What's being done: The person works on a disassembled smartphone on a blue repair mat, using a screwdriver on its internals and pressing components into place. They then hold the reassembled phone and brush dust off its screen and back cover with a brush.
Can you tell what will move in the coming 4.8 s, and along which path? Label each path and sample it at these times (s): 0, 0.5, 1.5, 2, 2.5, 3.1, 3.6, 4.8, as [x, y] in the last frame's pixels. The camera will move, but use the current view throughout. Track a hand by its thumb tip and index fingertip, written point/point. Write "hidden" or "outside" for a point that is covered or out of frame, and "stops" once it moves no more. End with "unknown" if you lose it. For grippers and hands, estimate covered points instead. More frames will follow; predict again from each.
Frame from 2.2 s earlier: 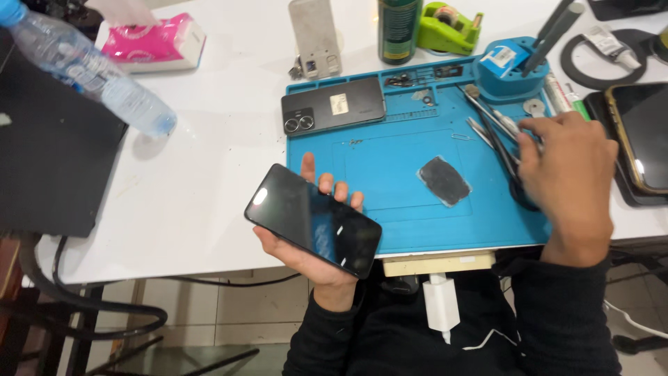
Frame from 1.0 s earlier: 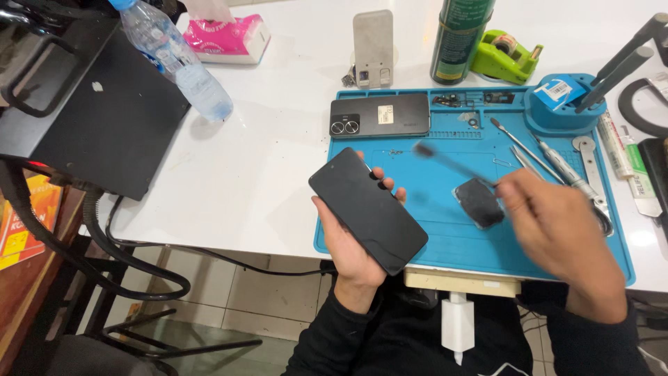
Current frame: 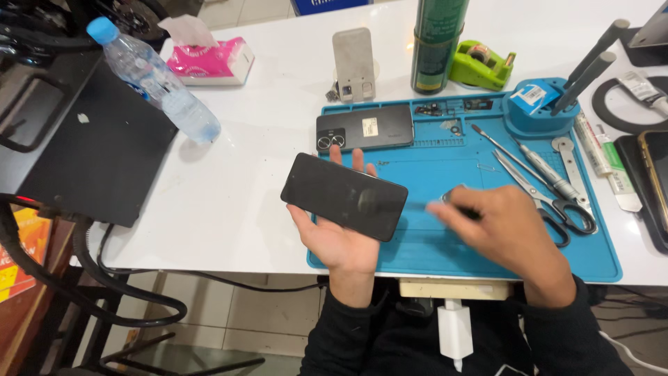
black smartphone with dark screen: [344, 196] [352, 200] [406, 176] [407, 180] [411, 189] [407, 195] [405, 194] [405, 184]
black toothbrush-style cleaning brush: [430, 207] [438, 206] [490, 177] [451, 217] [473, 188] [479, 187] [488, 169] [491, 175]
left hand: [283, 199]/[314, 155] [295, 200]/[334, 160] [412, 118]/[457, 174] [397, 116]/[453, 174] [402, 128]/[452, 178] [394, 130]/[456, 184] [388, 122]/[458, 184] [378, 115]/[450, 156]
right hand: [434, 211]/[452, 216] [446, 208]/[467, 214] [490, 181]/[506, 195] [455, 221]/[472, 221] [474, 189]/[495, 207] [475, 183]/[499, 204] [493, 174]/[506, 195] [495, 176]/[507, 193]

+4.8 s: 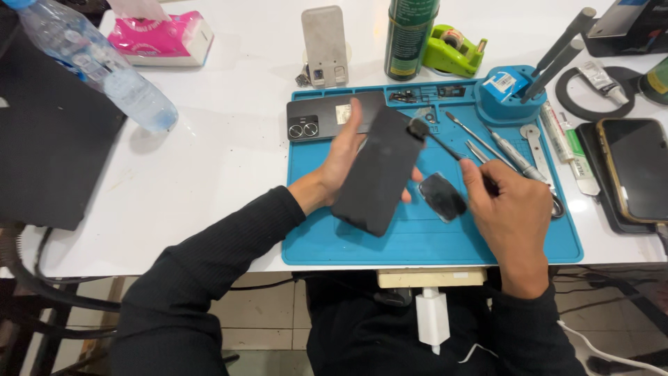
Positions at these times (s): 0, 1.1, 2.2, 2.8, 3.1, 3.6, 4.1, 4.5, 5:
black smartphone with dark screen: [379, 171] [389, 176] [368, 147] [345, 125] [343, 125] [348, 133] [354, 132] [355, 138] [365, 140]
black toothbrush-style cleaning brush: [460, 161] [454, 163] [431, 204] [419, 203] [426, 212] [426, 191] [417, 201] [433, 178] [433, 188]
left hand: [351, 101]/[422, 143] [361, 109]/[426, 153] [312, 94]/[394, 103] [322, 87]/[352, 82] [319, 87]/[349, 80] [327, 95]/[360, 90] [329, 94]/[370, 92] [307, 98]/[372, 99] [318, 97]/[393, 104]
right hand: [465, 163]/[475, 178] [457, 165]/[467, 179] [438, 206]/[448, 206] [423, 208]/[438, 207] [430, 214]/[442, 217] [430, 198]/[441, 199] [419, 204]/[435, 203] [433, 183]/[449, 193] [437, 192]/[451, 195]

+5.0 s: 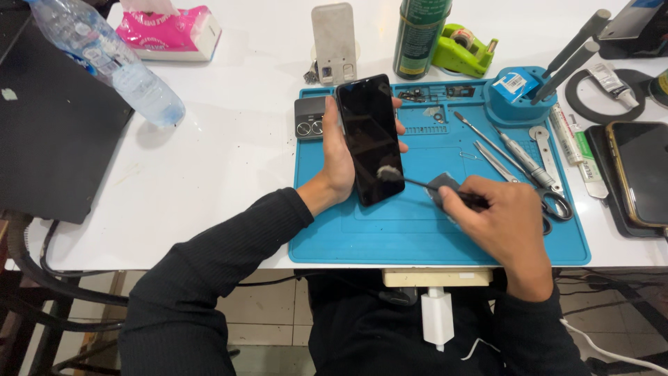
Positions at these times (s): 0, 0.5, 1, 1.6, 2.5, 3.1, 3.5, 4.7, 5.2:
black smartphone with dark screen: [371, 139] [370, 138] [373, 144] [364, 134] [382, 175] [370, 146] [370, 146] [372, 156] [375, 159]
black toothbrush-style cleaning brush: [438, 189] [426, 207] [440, 183] [446, 191] [475, 168] [434, 204] [429, 215] [432, 200] [422, 216]
left hand: [325, 96]/[400, 104] [330, 97]/[395, 105] [336, 91]/[398, 111] [320, 75]/[393, 99] [376, 104]/[424, 145] [343, 80]/[405, 121] [342, 83]/[404, 116] [342, 88]/[404, 122] [350, 91]/[409, 128]
right hand: [442, 193]/[456, 196] [428, 213]/[444, 207] [447, 187]/[459, 190] [451, 197]/[460, 197] [476, 174]/[484, 177] [440, 215]/[441, 198] [432, 227]/[435, 213] [432, 209]/[443, 201] [424, 226]/[429, 216]

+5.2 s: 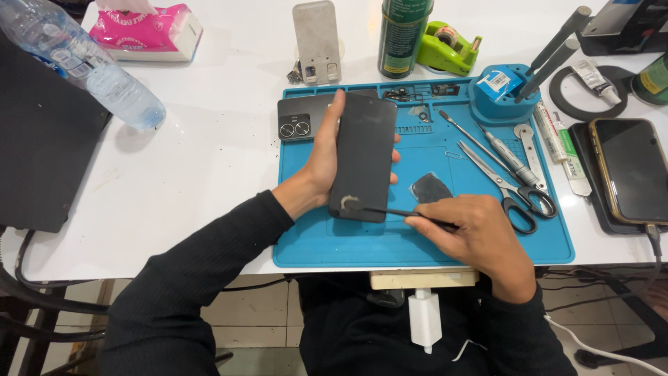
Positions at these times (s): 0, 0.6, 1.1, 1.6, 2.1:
black smartphone with dark screen: [362, 158] [375, 189] [375, 182] [379, 175] [382, 186]
black toothbrush-style cleaning brush: [410, 214] [446, 173] [423, 198] [411, 230] [419, 196]
left hand: [336, 90]/[396, 126] [364, 117]/[420, 162] [354, 107]/[416, 147] [352, 104]/[416, 141] [353, 113]/[421, 159]
right hand: [413, 224]/[417, 214] [447, 180]/[455, 175] [422, 206]/[430, 195] [414, 240]/[418, 228] [422, 206]/[431, 200]

